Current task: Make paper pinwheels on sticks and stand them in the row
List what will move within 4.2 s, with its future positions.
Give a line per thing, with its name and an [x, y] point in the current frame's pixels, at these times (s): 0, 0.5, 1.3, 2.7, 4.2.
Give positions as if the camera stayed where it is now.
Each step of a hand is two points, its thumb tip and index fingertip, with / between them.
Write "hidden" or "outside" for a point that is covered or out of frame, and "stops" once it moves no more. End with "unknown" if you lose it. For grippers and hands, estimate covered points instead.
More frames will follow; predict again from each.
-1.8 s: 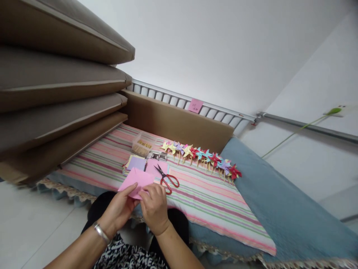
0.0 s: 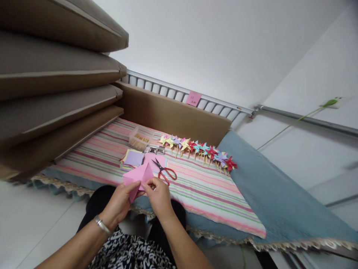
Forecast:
pink paper square with diagonal cuts: [139, 179] [139, 178] [140, 179] [147, 186] [145, 180]
left hand: [143, 181]/[144, 178] [144, 182]/[144, 180] [145, 183]/[145, 180] [149, 188]/[144, 190] [148, 185]/[141, 189]
right hand: [144, 184]/[144, 187] [144, 182]/[143, 187] [145, 182]/[144, 187] [149, 186]/[148, 171] [149, 188]/[148, 192]

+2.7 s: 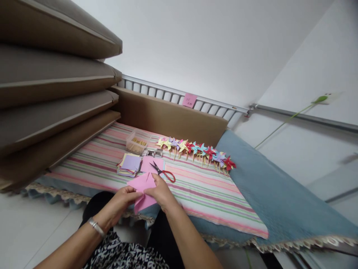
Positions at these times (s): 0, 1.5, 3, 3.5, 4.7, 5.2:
pink paper square with diagonal cuts: [143, 191] [140, 184] [141, 186] [140, 185] [151, 186] [148, 188]
left hand: [144, 193]/[140, 195] [143, 189]/[136, 194] [145, 191]/[137, 196] [142, 190]/[136, 195] [144, 189]/[144, 189] [148, 187]/[149, 183]
right hand: [145, 191]/[144, 175] [145, 193]/[144, 197] [145, 193]/[145, 195] [146, 190]/[146, 191] [152, 184]/[162, 171] [148, 186]/[158, 173]

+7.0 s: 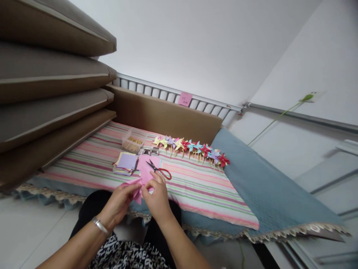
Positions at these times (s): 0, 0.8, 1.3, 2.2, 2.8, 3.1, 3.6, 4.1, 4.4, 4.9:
pink paper square with diagonal cuts: [142, 183] [142, 184] [144, 193] [146, 193] [142, 189] [142, 188] [139, 203] [139, 196] [137, 193] [137, 179]
left hand: [142, 184]/[141, 183] [142, 184]/[144, 182] [143, 190]/[137, 192] [142, 187]/[144, 180] [140, 184]/[140, 186] [136, 184]/[138, 184] [140, 196]/[137, 196] [137, 192]/[134, 194] [134, 190]/[128, 192] [135, 180]/[132, 182]
right hand: [144, 187]/[144, 191] [144, 186]/[144, 190] [148, 188]/[150, 166] [148, 189]/[148, 170] [146, 184]/[149, 167] [146, 184]/[150, 167] [143, 196]/[137, 178] [141, 190]/[140, 175] [151, 198]/[146, 187] [152, 192]/[150, 188]

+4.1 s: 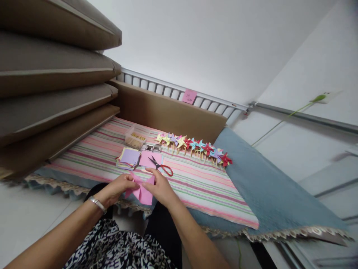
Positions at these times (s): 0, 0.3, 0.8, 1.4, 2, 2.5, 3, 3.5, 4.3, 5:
pink paper square with diagonal cuts: [142, 191] [140, 188] [140, 174] [145, 178] [144, 179] [146, 181] [149, 184] [144, 189] [147, 182] [136, 178]
left hand: [140, 187]/[137, 188] [137, 185]/[131, 186] [138, 175]/[136, 177] [144, 178]/[141, 178] [143, 178]/[142, 176] [145, 179]/[145, 175] [142, 181]/[143, 180] [145, 187]/[145, 186] [145, 182]/[146, 182] [136, 180]/[140, 177]
right hand: [144, 185]/[144, 170] [154, 193]/[149, 182] [155, 187]/[153, 183] [149, 188]/[150, 178] [156, 190]/[150, 189] [152, 184]/[161, 172] [151, 180]/[151, 176] [148, 187]/[145, 182] [149, 187]/[147, 186] [157, 189]/[164, 176]

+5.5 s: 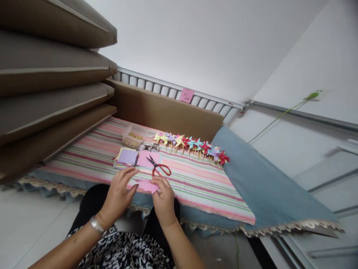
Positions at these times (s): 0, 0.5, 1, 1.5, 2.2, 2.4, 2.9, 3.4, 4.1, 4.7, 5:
pink paper square with diagonal cuts: [145, 186] [141, 182] [136, 179] [137, 180] [138, 181] [138, 182] [140, 186] [141, 187] [136, 184] [136, 185] [137, 187]
left hand: [135, 185]/[140, 173] [140, 183]/[140, 182] [136, 179]/[136, 176] [139, 182]/[138, 183] [140, 184]/[140, 184] [138, 181]/[140, 182] [139, 187]/[140, 184] [142, 189]/[142, 187] [137, 183]/[135, 183] [138, 186]/[136, 185] [141, 190]/[140, 189]
right hand: [158, 192]/[148, 183] [152, 198]/[138, 190] [144, 203]/[135, 191] [142, 191]/[139, 191] [144, 185]/[143, 187] [145, 184]/[143, 186] [146, 185]/[149, 169] [142, 188]/[145, 173] [153, 196]/[145, 189] [149, 194]/[144, 195] [144, 193]/[142, 194]

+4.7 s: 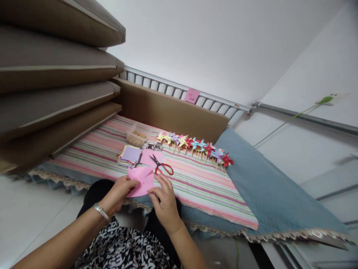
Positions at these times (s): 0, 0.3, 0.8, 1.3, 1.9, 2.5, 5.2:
pink paper square with diagonal cuts: [140, 182] [141, 184] [141, 185] [141, 185] [147, 193] [152, 190] [144, 170]
left hand: [142, 183]/[141, 182] [145, 187]/[144, 186] [145, 190]/[144, 189] [145, 189]/[144, 189] [144, 195]/[146, 196] [145, 181]/[147, 179] [143, 169]/[141, 167]
right hand: [153, 192]/[148, 192] [148, 190]/[146, 191] [148, 189]/[145, 191] [147, 190]/[145, 191] [147, 195]/[145, 172] [154, 188]/[156, 171] unknown

